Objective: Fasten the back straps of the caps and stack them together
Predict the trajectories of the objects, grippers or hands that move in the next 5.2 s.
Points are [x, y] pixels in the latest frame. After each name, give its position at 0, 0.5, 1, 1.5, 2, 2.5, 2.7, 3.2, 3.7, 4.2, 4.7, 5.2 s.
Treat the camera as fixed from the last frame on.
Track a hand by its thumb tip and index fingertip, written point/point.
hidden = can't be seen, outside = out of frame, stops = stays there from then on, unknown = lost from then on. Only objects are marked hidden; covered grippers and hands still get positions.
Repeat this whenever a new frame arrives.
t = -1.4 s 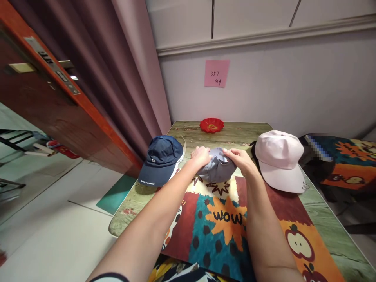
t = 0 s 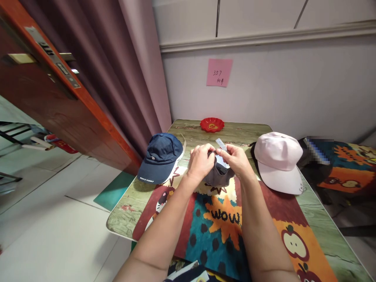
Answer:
left hand: [213, 154]/[216, 154] [214, 154]/[218, 151] [212, 151]/[207, 146] [216, 152]/[212, 145] [220, 153]/[215, 146] [221, 154]/[216, 148] [220, 154]/[216, 148] [218, 159]/[217, 152] [218, 159]/[216, 153] [215, 160]/[214, 152] [214, 151]/[209, 156] [200, 153]/[199, 156]
right hand: [215, 150]/[221, 156] [216, 147]/[219, 152] [220, 143]/[219, 149] [224, 143]/[224, 151] [220, 146]/[221, 153] [218, 147]/[220, 155] [217, 148]/[219, 156] [217, 153]/[221, 160] [218, 149]/[220, 152] [212, 157]/[210, 149] [212, 156]/[210, 151] [212, 161]/[211, 156]

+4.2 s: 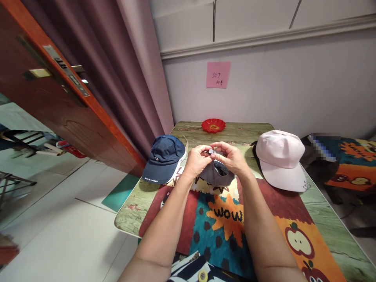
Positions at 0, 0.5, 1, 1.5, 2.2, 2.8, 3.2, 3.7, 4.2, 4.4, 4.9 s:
left hand: [215, 158]/[214, 151] [214, 150]/[209, 155] [201, 152]/[199, 155] [218, 150]/[211, 158] [217, 155]/[215, 154] [221, 158]/[216, 152] [220, 156]/[216, 150] [222, 158]/[218, 152] [221, 157]/[222, 153] stops
right hand: [212, 155]/[210, 148] [211, 155]/[210, 150] [213, 159]/[212, 155] [216, 161]/[214, 153] [216, 151]/[216, 151] [224, 144]/[225, 144] [223, 143]/[224, 148] [221, 150]/[225, 154] [222, 150]/[227, 155] [221, 154]/[228, 158] [223, 151]/[227, 154]

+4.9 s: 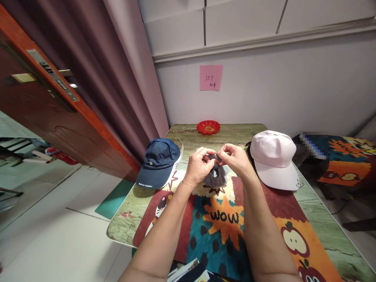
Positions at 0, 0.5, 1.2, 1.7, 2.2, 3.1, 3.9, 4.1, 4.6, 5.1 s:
left hand: [215, 160]/[216, 156] [214, 161]/[216, 156] [213, 161]/[215, 157] [214, 161]/[216, 157] [213, 162]/[214, 157] [210, 158]/[207, 152] [203, 154]/[201, 159] [200, 155]/[197, 158] [210, 153]/[208, 158] [208, 156]/[208, 156]
right hand: [217, 153]/[221, 156] [217, 154]/[221, 157] [215, 155]/[222, 158] [216, 158]/[220, 158] [216, 157]/[220, 156] [210, 159]/[210, 155] [210, 160]/[208, 155] [210, 160]/[208, 155] [213, 159]/[208, 151] [214, 157]/[212, 159]

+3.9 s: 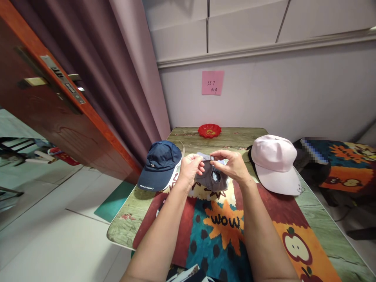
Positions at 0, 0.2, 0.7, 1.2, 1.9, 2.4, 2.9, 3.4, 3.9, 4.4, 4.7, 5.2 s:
gray baseball cap: [212, 177] [212, 177] [212, 176] [212, 173] [213, 169] [211, 169] [210, 167] [209, 166] [205, 165] stops
left hand: [205, 157]/[203, 162] [202, 158]/[199, 161] [212, 156]/[210, 161] [210, 158]/[210, 159] [212, 154]/[206, 154] [209, 152]/[206, 155] [208, 155]/[202, 158] [207, 154]/[204, 153] [204, 155]/[203, 159] [203, 153]/[201, 159] [203, 156]/[200, 159] [199, 156]/[200, 155]
right hand: [212, 163]/[210, 157] [212, 163]/[210, 157] [214, 162]/[210, 154] [215, 160]/[214, 162] [213, 158]/[211, 154] [209, 158]/[209, 152] [208, 160]/[207, 156] [207, 157]/[206, 152] [206, 155]/[210, 162] [205, 154]/[209, 161] stops

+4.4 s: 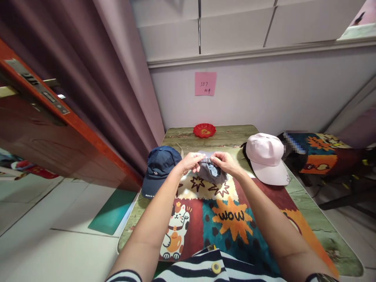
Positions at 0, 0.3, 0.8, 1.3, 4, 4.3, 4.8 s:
gray baseball cap: [211, 170] [209, 170] [208, 168] [209, 171] hidden [270, 153] [269, 151]
left hand: [209, 158]/[206, 163] [208, 160]/[205, 163] [204, 160]/[204, 159] [210, 161]/[207, 163] [221, 194]/[222, 196] stops

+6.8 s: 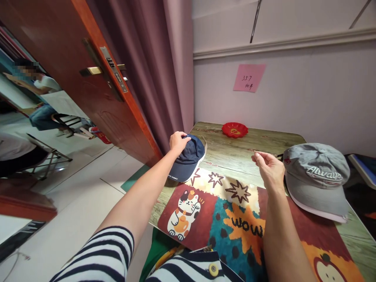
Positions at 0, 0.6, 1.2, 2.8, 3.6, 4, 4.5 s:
navy baseball cap: [188, 157] [186, 155] [184, 155] [242, 177] [240, 170] [241, 173] [245, 174]
left hand: [190, 138]/[188, 137] [186, 136]/[185, 135] [183, 133]/[181, 135] [229, 153]/[231, 161] [225, 163]/[231, 162] [234, 164]/[233, 163] [230, 161]/[233, 158]
right hand: [257, 154]/[256, 153] [254, 153]/[253, 152] [254, 152]/[252, 152] [283, 147]/[260, 150] [263, 163]/[261, 164] [255, 169]/[258, 172] [272, 153]/[267, 156]

